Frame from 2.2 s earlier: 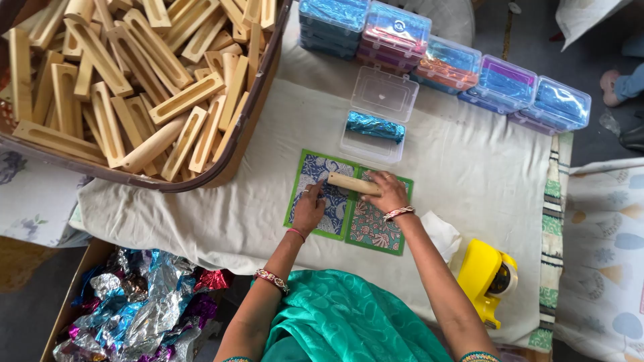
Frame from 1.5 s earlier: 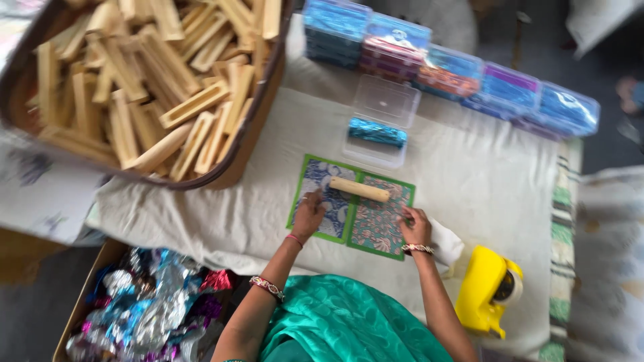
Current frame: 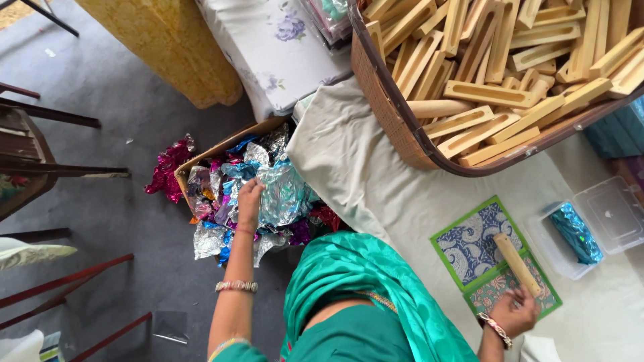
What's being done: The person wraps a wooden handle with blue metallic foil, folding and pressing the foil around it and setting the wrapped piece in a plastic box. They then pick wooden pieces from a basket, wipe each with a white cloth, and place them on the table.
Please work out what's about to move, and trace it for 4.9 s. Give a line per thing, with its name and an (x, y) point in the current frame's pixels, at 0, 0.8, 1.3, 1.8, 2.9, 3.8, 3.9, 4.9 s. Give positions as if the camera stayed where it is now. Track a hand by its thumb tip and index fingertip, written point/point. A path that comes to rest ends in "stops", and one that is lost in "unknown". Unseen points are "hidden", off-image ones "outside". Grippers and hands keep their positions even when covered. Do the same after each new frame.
blue and silver foil sheet: (282, 194) (347, 215) (378, 219) (332, 222) (267, 197) (353, 211) (360, 213) (435, 255)
left hand: (262, 186)/(264, 184) (324, 239)/(326, 229) (322, 254)/(321, 235) (288, 208)/(284, 199) (226, 214)/(229, 215) (311, 194)/(320, 190) (322, 195)/(331, 191) (435, 291)/(453, 278)
right hand: (510, 293)/(518, 288) (368, 201)/(363, 196) (419, 206)/(413, 202) (358, 235)/(350, 222) (317, 209)/(319, 182) (397, 204)/(386, 193) (411, 213)/(398, 195) (449, 274)/(469, 267)

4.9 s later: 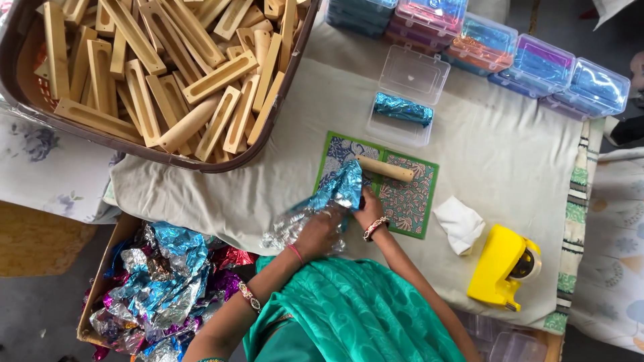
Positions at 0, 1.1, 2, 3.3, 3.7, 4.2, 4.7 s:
wooden handle: (384, 168) (384, 168) (384, 168) (385, 164) (394, 172) (435, 181) (435, 181)
blue and silver foil sheet: (322, 204) (334, 197) (326, 192) (337, 192) (335, 191) (338, 198) (344, 189)
left hand: (338, 234)/(342, 211) (316, 180)/(312, 160) (282, 173)/(275, 149) (344, 192)/(335, 156) (349, 194)/(342, 158) (344, 190)/(348, 162) (329, 161)/(334, 142)
right hand: (350, 205)/(357, 187) (372, 191)/(371, 181) (335, 191)/(340, 169) (386, 178)/(393, 161) (396, 190)/(403, 171) (326, 179)/(333, 158) (374, 176)/(397, 162)

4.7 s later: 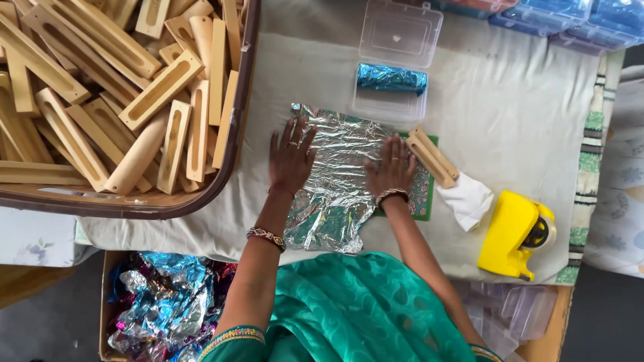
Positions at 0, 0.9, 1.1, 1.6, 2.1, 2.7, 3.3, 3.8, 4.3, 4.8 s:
wooden handle: (433, 157) (433, 157) (433, 157) (433, 157) (435, 157) (453, 155) (428, 181) (426, 179) (337, 147) (337, 147)
left hand: (313, 150)/(315, 127) (315, 149)/(316, 124) (314, 150)/(315, 125) (313, 149)/(314, 124) (315, 152)/(315, 128) (315, 152)/(316, 127) (316, 150)/(316, 125) (316, 151)/(317, 127) (315, 154)/(314, 127) (302, 137)/(289, 106)
right hand: (365, 157)/(389, 136) (346, 204)/(357, 188) (335, 202)/(349, 179) (341, 154)/(358, 132) (440, 166)/(448, 155) (446, 165)/(456, 150) (423, 190)/(426, 168) (420, 191)/(425, 168) (344, 159)/(343, 137) (343, 161)/(342, 139)

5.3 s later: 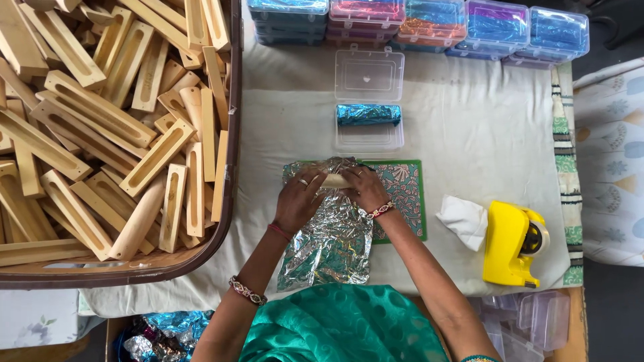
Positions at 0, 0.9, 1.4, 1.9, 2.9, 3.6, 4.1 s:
left hand: (323, 194)/(325, 169) (313, 190)/(315, 174) (312, 188)/(314, 173) (313, 195)/(314, 179) (314, 192)/(321, 182) (306, 215)/(312, 200) (315, 193)/(314, 171)
right hand: (342, 192)/(341, 171) (375, 176)/(381, 163) (357, 167)/(361, 163) (357, 188)/(359, 180) (380, 194)/(380, 192) (347, 195)/(351, 178) (347, 195)/(352, 180)

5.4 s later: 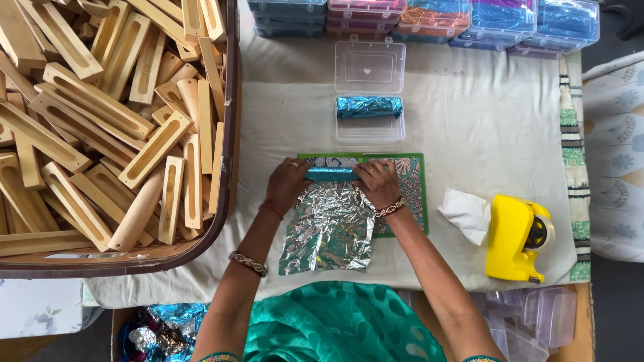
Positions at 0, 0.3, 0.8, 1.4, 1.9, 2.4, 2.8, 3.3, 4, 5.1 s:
blue and silver foil sheet: (329, 211) (327, 209) (330, 210) (330, 209) (331, 203) (338, 203) (340, 199) (343, 199) (339, 204) (338, 198)
left hand: (312, 183)/(310, 166) (275, 175)/(280, 163) (318, 180)/(317, 169) (316, 185)/(317, 172) (280, 170)/(281, 163) (324, 181)/(328, 166) (327, 179)/(331, 164) (329, 179)/(333, 168) (325, 189)/(330, 167) (325, 182)/(329, 164)
right hand: (351, 183)/(354, 168) (352, 184)/(354, 170) (351, 186)/(355, 173) (352, 186)/(356, 173) (358, 183)/(359, 167) (376, 180)/(386, 162) (364, 179)/(365, 164) (375, 184)/(381, 165) (365, 191)/(369, 174) (366, 190)/(369, 175)

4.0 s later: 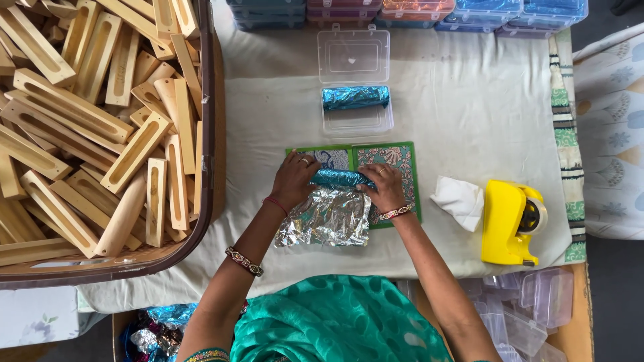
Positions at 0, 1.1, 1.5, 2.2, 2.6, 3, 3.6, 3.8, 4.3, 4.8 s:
blue and silver foil sheet: (330, 201) (329, 195) (327, 190) (333, 192) (331, 193) (337, 192) (337, 193) (337, 191) (337, 190) (338, 183)
left hand: (315, 187)/(320, 164) (315, 179)/(318, 161) (321, 175)/(322, 161) (321, 178)/(322, 161) (295, 172)/(310, 164) (322, 178)/(320, 163) (315, 187)/(316, 169) (317, 185)/(318, 165) (313, 185)/(318, 168) (315, 180)/(316, 167)
right hand: (356, 187)/(359, 170) (357, 186)/(359, 170) (336, 180)/(339, 159) (355, 172)/(357, 155) (360, 181)/(358, 167) (359, 182)/(359, 168) (358, 188)/(361, 171) (358, 187)/(364, 172) (357, 186)/(361, 172) (360, 187)/(368, 172)

